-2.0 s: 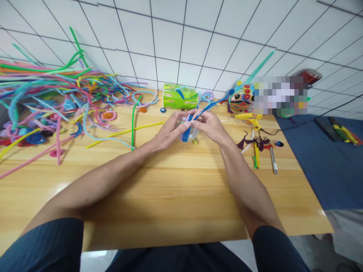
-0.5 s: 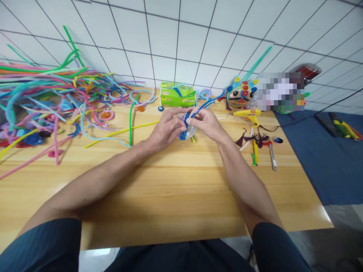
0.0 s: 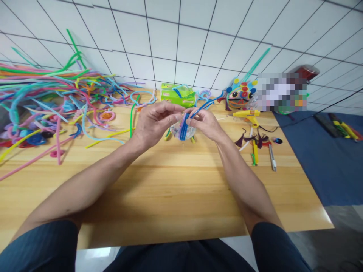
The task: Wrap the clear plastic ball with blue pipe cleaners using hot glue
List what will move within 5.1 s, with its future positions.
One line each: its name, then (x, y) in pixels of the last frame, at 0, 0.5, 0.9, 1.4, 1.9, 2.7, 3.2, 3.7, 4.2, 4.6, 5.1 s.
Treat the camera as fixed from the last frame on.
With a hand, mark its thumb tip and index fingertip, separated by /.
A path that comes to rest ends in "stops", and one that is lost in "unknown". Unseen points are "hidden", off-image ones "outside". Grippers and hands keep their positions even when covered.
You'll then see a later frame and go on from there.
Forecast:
left hand: (187, 115)/(182, 113) (174, 102)/(164, 120) (150, 144)/(147, 144) (156, 129)/(149, 106) (187, 135)/(186, 113) (188, 135)/(185, 114) (188, 134)/(183, 118) stops

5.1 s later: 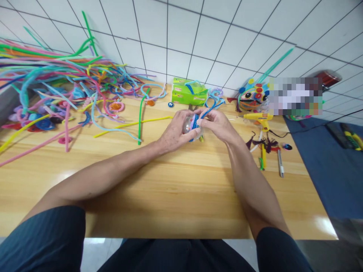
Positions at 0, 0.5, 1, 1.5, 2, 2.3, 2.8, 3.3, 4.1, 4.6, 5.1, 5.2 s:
right hand: (196, 122)/(197, 118) (199, 124)/(201, 121) (201, 126)/(200, 126) (198, 124)/(194, 120) (197, 124)/(197, 118) (196, 123)/(197, 118) (196, 124)/(196, 117) (196, 123)/(197, 115) (197, 121)/(199, 117) (200, 122)/(202, 119) (200, 121)/(204, 120) (200, 121)/(205, 122)

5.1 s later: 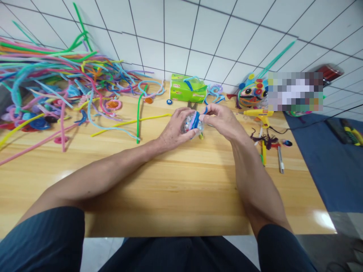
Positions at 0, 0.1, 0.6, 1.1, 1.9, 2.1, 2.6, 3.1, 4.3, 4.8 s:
blue pipe cleaner: (205, 111) (204, 111) (204, 116) (203, 114) (202, 113) (201, 113) (199, 116) (196, 117) stops
right hand: (199, 118)/(203, 117) (199, 118)/(204, 119) (200, 123)/(201, 124) (198, 120)/(201, 117) (196, 120)/(202, 115) (196, 120)/(201, 116) (199, 119)/(203, 116) (197, 122)/(201, 118) (199, 118)/(205, 116) (197, 117)/(204, 116)

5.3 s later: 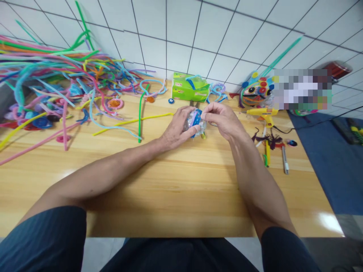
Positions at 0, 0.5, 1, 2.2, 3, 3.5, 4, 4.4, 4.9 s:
left hand: (198, 129)/(198, 111) (200, 130)/(198, 110) (199, 128)/(197, 111) (199, 125)/(194, 111) (199, 131)/(195, 114) (200, 135)/(198, 116) stops
right hand: (201, 117)/(205, 116) (201, 118)/(205, 116) (201, 118)/(204, 117) (199, 127)/(204, 110) (197, 135)/(199, 117) (199, 126)/(202, 119) (207, 122)/(209, 124) (202, 129)/(202, 131) (205, 130)/(205, 132)

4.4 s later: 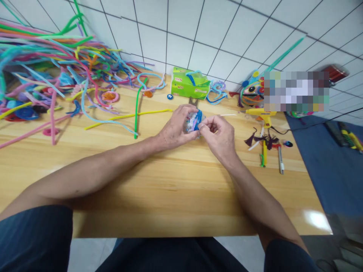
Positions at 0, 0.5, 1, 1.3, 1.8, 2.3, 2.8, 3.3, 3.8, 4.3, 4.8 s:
yellow hot glue gun: (261, 113) (261, 113) (261, 113) (261, 113) (261, 113) (261, 113) (261, 113) (261, 113) (261, 113) (261, 113) (269, 109)
left hand: (200, 133)/(199, 113) (200, 134)/(200, 113) (200, 135)/(200, 114) (201, 134)/(200, 114) (199, 134)/(200, 113) (199, 135)/(202, 112) (198, 134)/(203, 113) (199, 132)/(201, 113) (196, 129)/(197, 110) (192, 129)/(193, 109) (196, 127)/(196, 108)
right hand: (201, 126)/(202, 128) (205, 127)/(204, 130) (203, 127)/(204, 128) (201, 125)/(204, 124) (199, 124)/(205, 121) (200, 123)/(205, 117) (199, 122)/(204, 117) (200, 124)/(205, 118) (197, 124)/(203, 113) (191, 123)/(201, 115) (258, 105)/(264, 98)

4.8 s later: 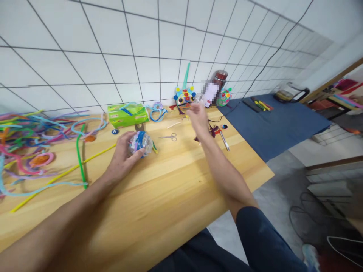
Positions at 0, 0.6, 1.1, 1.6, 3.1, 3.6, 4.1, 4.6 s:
yellow hot glue gun: (198, 110) (202, 105) (173, 133) stops
right hand: (186, 112)/(187, 106) (197, 113)/(197, 110) (163, 145)/(166, 143) (162, 149)/(164, 146) (162, 148)/(169, 148) (161, 148)/(172, 149) (162, 147)/(174, 150) (162, 145)/(172, 147)

